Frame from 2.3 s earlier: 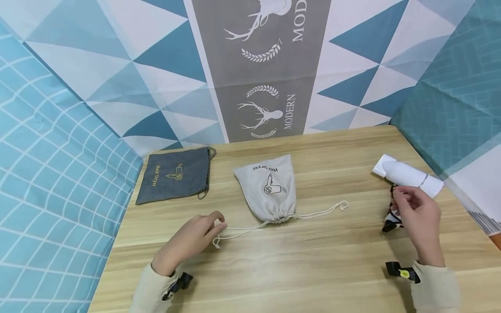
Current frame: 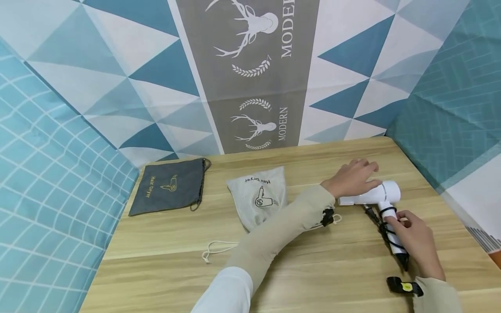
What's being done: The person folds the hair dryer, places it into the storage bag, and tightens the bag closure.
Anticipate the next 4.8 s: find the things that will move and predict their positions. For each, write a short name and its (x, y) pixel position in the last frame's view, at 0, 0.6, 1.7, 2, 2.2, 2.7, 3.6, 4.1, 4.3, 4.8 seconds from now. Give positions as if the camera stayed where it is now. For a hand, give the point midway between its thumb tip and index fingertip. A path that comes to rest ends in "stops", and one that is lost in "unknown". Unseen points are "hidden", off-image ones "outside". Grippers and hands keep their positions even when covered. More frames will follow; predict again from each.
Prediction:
white hair dryer with black cord: (379, 198) (378, 198) (361, 196) (357, 194) (354, 194) (342, 196) (309, 201) (279, 197) (270, 193) (252, 190)
left hand: (378, 179) (366, 192) (353, 188) (349, 188) (349, 188) (337, 192) (302, 193) (271, 189) (260, 184) (241, 181)
right hand: (390, 220) (389, 219) (375, 213) (372, 212) (371, 212) (362, 214) (334, 217) (304, 204) (294, 190) (279, 193)

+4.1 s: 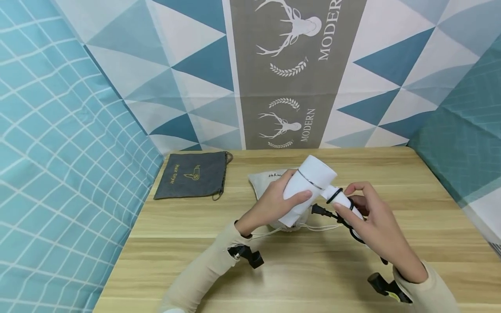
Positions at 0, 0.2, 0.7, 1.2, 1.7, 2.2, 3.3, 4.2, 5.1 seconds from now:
white hair dryer with black cord: (315, 191) (308, 186) (295, 181) (297, 182) (298, 188) (285, 204) (286, 209) (287, 212) (262, 198)
left hand: (304, 184) (296, 178) (282, 173) (286, 175) (282, 174) (274, 185) (273, 188) (272, 188) (233, 180)
right hand: (338, 200) (331, 186) (319, 186) (327, 183) (326, 187) (312, 203) (318, 208) (316, 212) (284, 202)

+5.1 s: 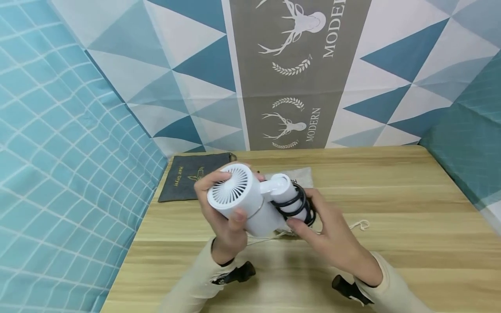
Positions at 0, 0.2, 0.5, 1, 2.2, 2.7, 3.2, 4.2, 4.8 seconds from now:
white hair dryer with black cord: (262, 204) (272, 196) (282, 195) (288, 196) (275, 202) (272, 203) (267, 203) (252, 220) (265, 215)
dark gray drawstring bag: (194, 177) (194, 177) (194, 177) (194, 177) (199, 187) (203, 193) (212, 211) (220, 219) (232, 220)
left hand: (229, 187) (239, 187) (235, 191) (235, 170) (225, 195) (221, 186) (228, 192) (236, 193) (246, 198)
right hand: (286, 207) (300, 194) (313, 186) (314, 186) (293, 193) (288, 194) (282, 196) (266, 213) (279, 200)

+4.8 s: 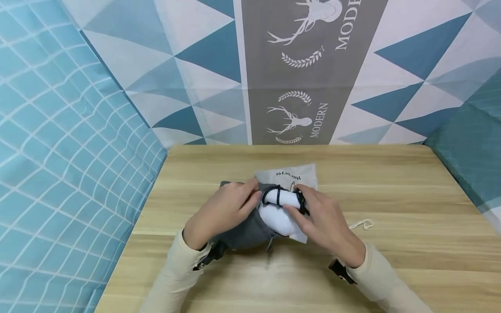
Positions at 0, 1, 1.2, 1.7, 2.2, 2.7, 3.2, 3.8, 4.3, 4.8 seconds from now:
white hair dryer with black cord: (271, 214) (277, 227) (280, 229) (278, 223) (277, 221) (278, 220) hidden hidden hidden hidden
dark gray drawstring bag: (242, 221) (239, 217) (245, 218) (250, 216) (251, 214) (252, 219) (233, 215) (242, 212) (244, 214) hidden
left hand: (253, 196) (269, 202) (269, 202) (259, 194) (259, 196) (263, 202) (269, 210) (271, 214) (279, 228) unknown
right hand: (287, 199) (275, 204) (273, 208) (293, 217) (284, 224) (287, 206) (274, 210) (264, 229) (275, 218) unknown

